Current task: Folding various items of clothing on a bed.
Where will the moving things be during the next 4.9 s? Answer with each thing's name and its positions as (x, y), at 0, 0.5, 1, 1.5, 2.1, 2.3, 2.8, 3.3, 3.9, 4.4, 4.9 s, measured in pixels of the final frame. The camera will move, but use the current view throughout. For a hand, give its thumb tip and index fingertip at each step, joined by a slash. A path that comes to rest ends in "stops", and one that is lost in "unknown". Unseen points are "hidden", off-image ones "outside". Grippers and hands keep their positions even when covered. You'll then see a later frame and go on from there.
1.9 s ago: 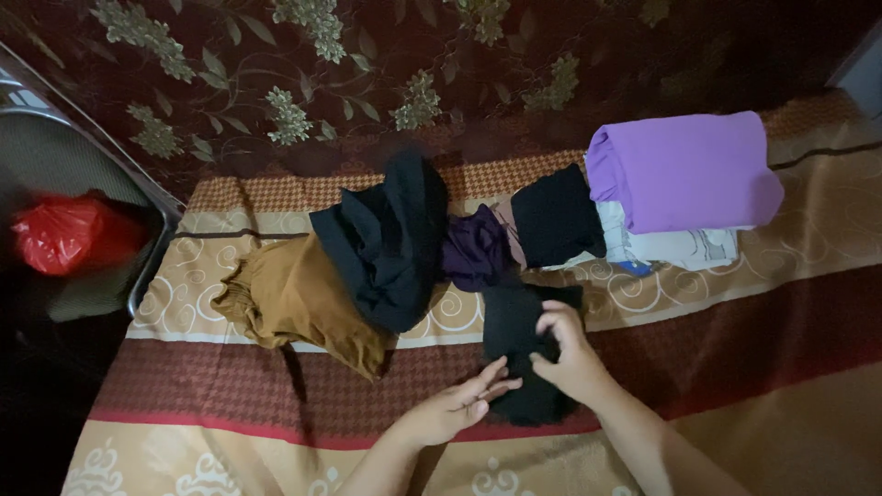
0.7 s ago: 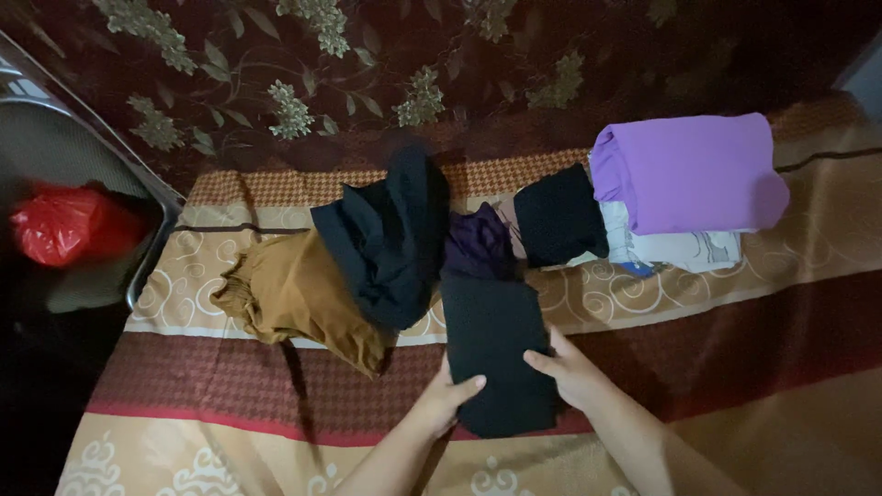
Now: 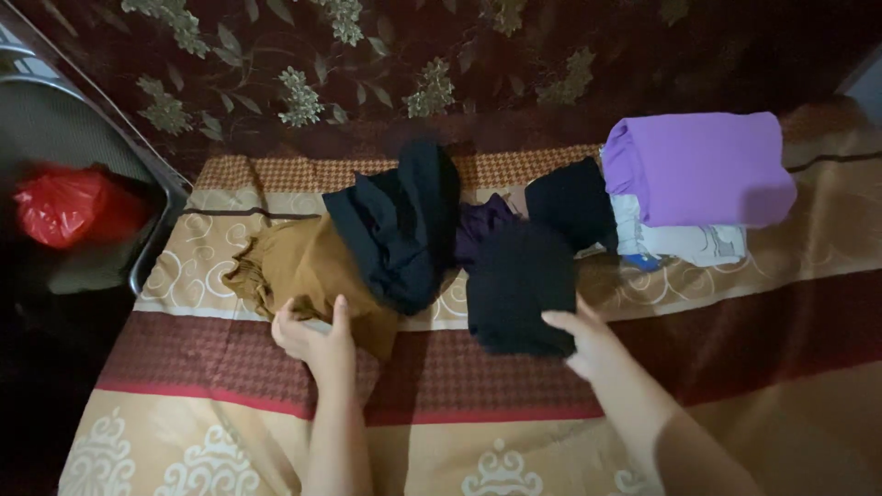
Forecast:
folded black garment: (521, 289) (495, 209) stops
lilac shirt: (697, 168) (697, 168) (698, 166) (562, 365) (476, 349) (473, 357) (503, 342) (530, 324) (543, 370) (539, 369) (549, 377)
left hand: (341, 303)/(289, 302) (339, 306)/(282, 308) (338, 306)/(282, 309) (496, 409)/(494, 328) (407, 320)/(428, 311) (375, 309)/(392, 303) (409, 317)/(396, 299) (437, 340)/(437, 325) (437, 364)/(443, 349) (425, 331)/(420, 306) (411, 338)/(404, 332)
right hand: (548, 314)/(550, 275) (562, 276)/(572, 258) (689, 209)/(682, 213) (627, 339)/(601, 321) (543, 359)/(538, 312) (565, 342)/(563, 313) (641, 299)/(638, 283) (662, 301)/(674, 283) (665, 300)/(675, 279) (654, 338)/(660, 327) (729, 297)/(741, 289)

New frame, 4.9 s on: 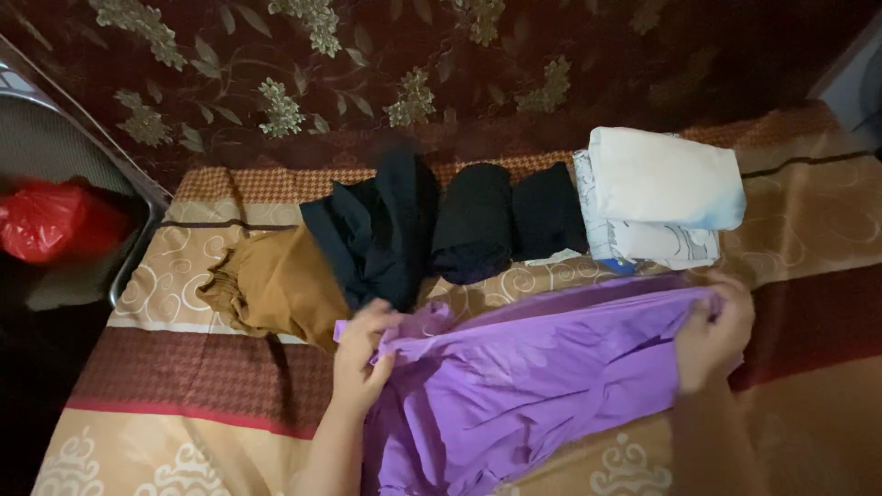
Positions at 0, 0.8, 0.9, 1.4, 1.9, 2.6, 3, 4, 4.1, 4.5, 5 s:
left hand: (389, 342)/(382, 336) (390, 369)/(387, 357) (392, 342)/(387, 338) (422, 346)/(408, 322) stops
right hand: (698, 297)/(709, 289) (731, 296)/(729, 288) (694, 291)/(699, 284) (611, 314)/(621, 291) stops

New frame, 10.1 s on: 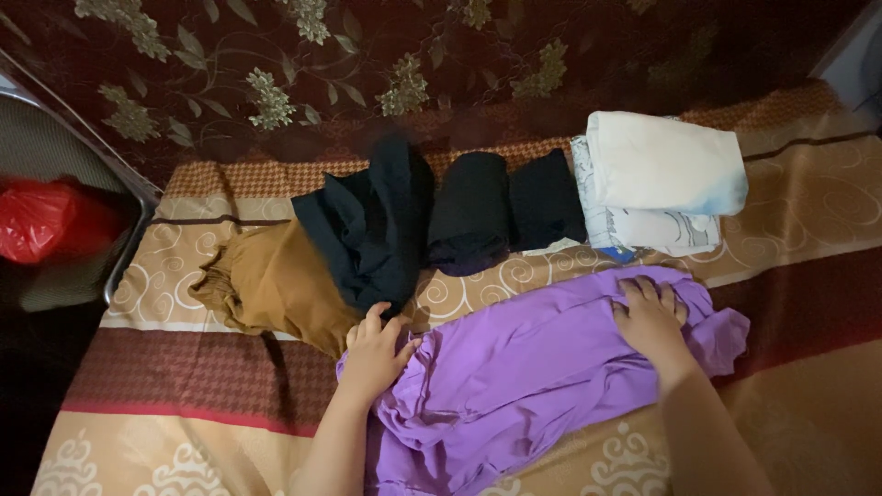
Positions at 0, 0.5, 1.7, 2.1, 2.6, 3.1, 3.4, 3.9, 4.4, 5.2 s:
lilac shirt: (526, 372) (526, 372) (526, 372) (526, 372) (526, 372) (526, 372) (526, 372) (527, 372) (527, 372) (507, 367)
left hand: (417, 343)/(404, 320) (418, 343)/(404, 319) (418, 343)/(404, 319) (417, 343)/(404, 319) (417, 343)/(405, 319) (418, 344)/(406, 320) (418, 344)/(406, 319) (418, 343)/(405, 321) (411, 379)/(417, 323) (403, 370)/(401, 351)
right hand: (613, 307)/(623, 281) (614, 307)/(622, 281) (612, 306)/(622, 280) (612, 306)/(622, 281) (612, 306)/(623, 280) (612, 307)/(622, 281) (614, 307)/(623, 281) (614, 306)/(623, 280) (629, 321)/(643, 275) (650, 302)/(648, 292)

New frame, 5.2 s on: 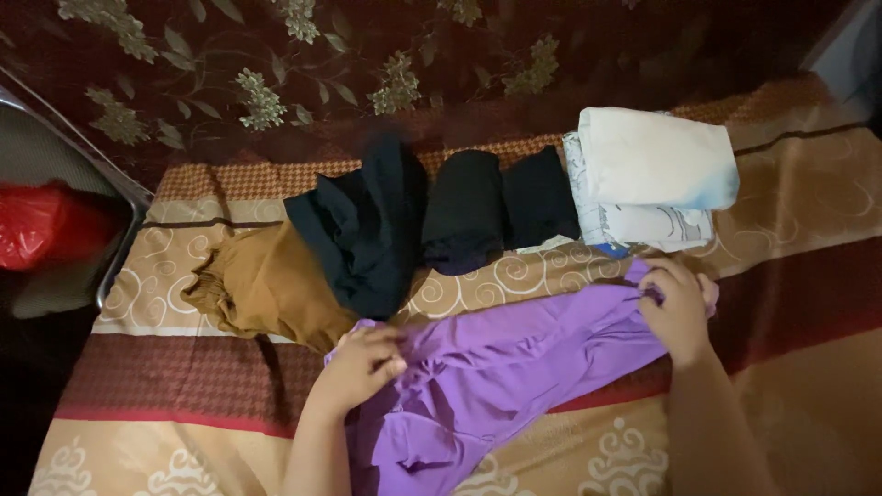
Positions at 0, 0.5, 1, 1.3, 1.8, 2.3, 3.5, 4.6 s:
lilac shirt: (503, 365) (501, 365) (491, 343) stops
left hand: (399, 370)/(397, 351) (410, 370)/(405, 334) (419, 367)/(410, 324) (411, 340)/(411, 327) stops
right hand: (645, 298)/(643, 287) (644, 313)/(629, 291) (623, 316)/(622, 287) (621, 289)/(621, 272) (622, 300)/(610, 284) stops

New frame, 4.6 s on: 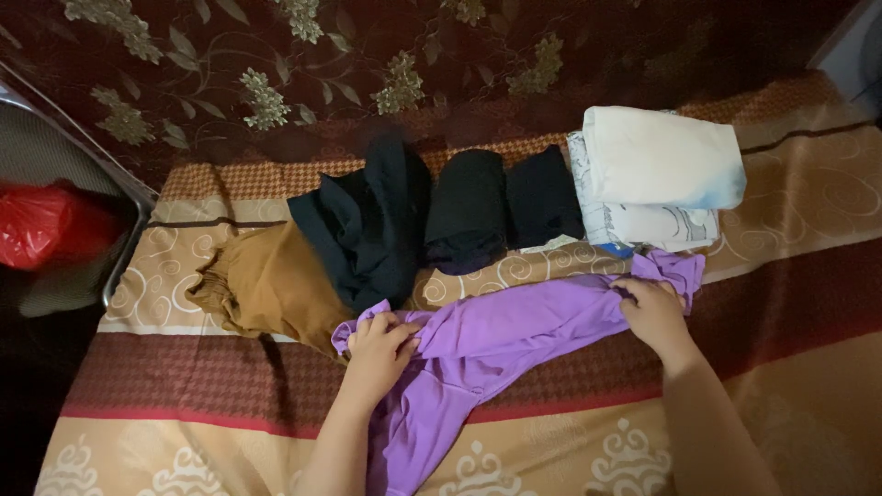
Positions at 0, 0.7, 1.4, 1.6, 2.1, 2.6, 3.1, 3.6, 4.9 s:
left hand: (416, 343)/(416, 328) (416, 343)/(416, 328) (416, 344)/(416, 329) (415, 344)/(416, 329) (416, 344)/(416, 329) (416, 344)/(415, 329) (416, 343)/(415, 328) (416, 343)/(416, 328) (399, 345)/(390, 310)
right hand: (625, 302)/(613, 285) (625, 302)/(613, 286) (625, 302)/(614, 285) (625, 301)/(614, 285) (626, 302)/(614, 286) (625, 300)/(613, 285) (626, 301)/(613, 285) (626, 301)/(614, 285) (693, 281)/(700, 285)

